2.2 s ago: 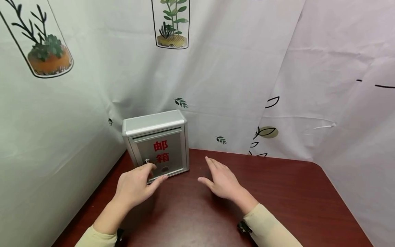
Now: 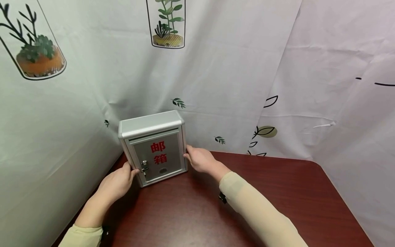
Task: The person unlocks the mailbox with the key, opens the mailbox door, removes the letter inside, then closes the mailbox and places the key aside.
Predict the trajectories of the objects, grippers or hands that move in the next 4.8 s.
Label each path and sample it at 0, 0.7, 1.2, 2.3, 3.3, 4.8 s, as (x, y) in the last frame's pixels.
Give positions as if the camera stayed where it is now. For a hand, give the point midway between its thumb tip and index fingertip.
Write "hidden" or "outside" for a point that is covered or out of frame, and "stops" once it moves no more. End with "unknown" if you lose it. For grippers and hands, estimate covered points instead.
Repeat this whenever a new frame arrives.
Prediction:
silver metal mailbox: (154, 148) (154, 148) (155, 148) (160, 148) (177, 149) (212, 153)
bunch of keys: (144, 168) (145, 168) (145, 167) (149, 166) (161, 166) (192, 168)
left hand: (129, 173) (128, 174) (130, 171) (132, 161) (148, 159) (181, 159)
right hand: (182, 156) (184, 158) (183, 156) (187, 150) (203, 155) (236, 165)

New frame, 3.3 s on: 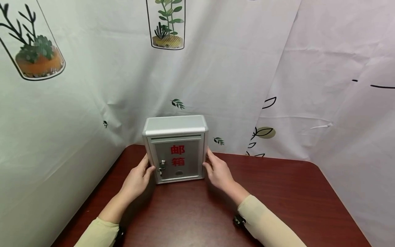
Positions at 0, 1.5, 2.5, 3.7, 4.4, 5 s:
silver metal mailbox: (177, 150) (212, 153) (221, 155) stops
bunch of keys: (161, 167) (192, 169) (201, 171) stops
left hand: (148, 160) (181, 160) (190, 160) stops
right hand: (202, 156) (235, 166) (246, 169) (236, 183) (213, 181) (203, 176)

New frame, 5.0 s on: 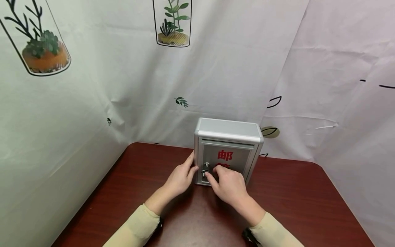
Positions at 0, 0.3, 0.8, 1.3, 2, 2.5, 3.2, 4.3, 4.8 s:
right hand: (208, 175) (206, 175) (205, 175) (205, 174) (203, 173) (202, 173) (202, 172) (199, 173) (198, 174)

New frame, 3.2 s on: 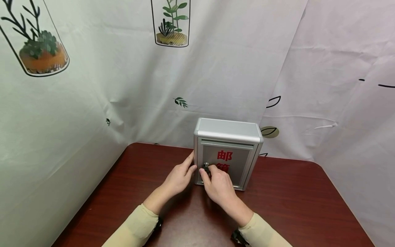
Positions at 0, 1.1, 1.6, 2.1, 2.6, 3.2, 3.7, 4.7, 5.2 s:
bunch of keys: (206, 169) (205, 169) (204, 172) (203, 175) (204, 182) (209, 193) (218, 203) (243, 217) (253, 221)
right hand: (202, 172) (198, 174) (198, 174) (198, 177) (200, 184) (206, 196) (215, 206) (242, 220) (252, 223)

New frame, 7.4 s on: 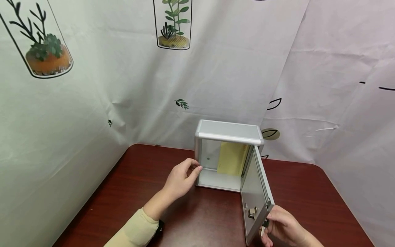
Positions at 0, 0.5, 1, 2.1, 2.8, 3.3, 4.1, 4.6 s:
left hand: (198, 169) (210, 172) (217, 167) (221, 160) (223, 162) (224, 160) (227, 159) (224, 168)

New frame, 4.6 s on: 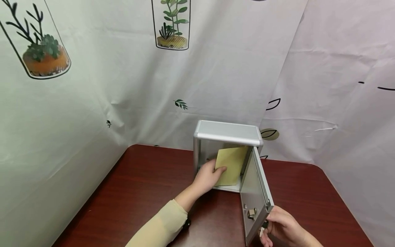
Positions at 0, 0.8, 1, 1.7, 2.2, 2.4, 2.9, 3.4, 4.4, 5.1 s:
yellow envelope: (230, 167) (208, 175) (201, 176) (175, 172) (162, 167) (157, 166) (152, 170) (153, 174) (156, 178) (157, 181)
left hand: (223, 169) (203, 177) (195, 179) (169, 175) (156, 169) (151, 167) (145, 168) (144, 175) (141, 178) (169, 161)

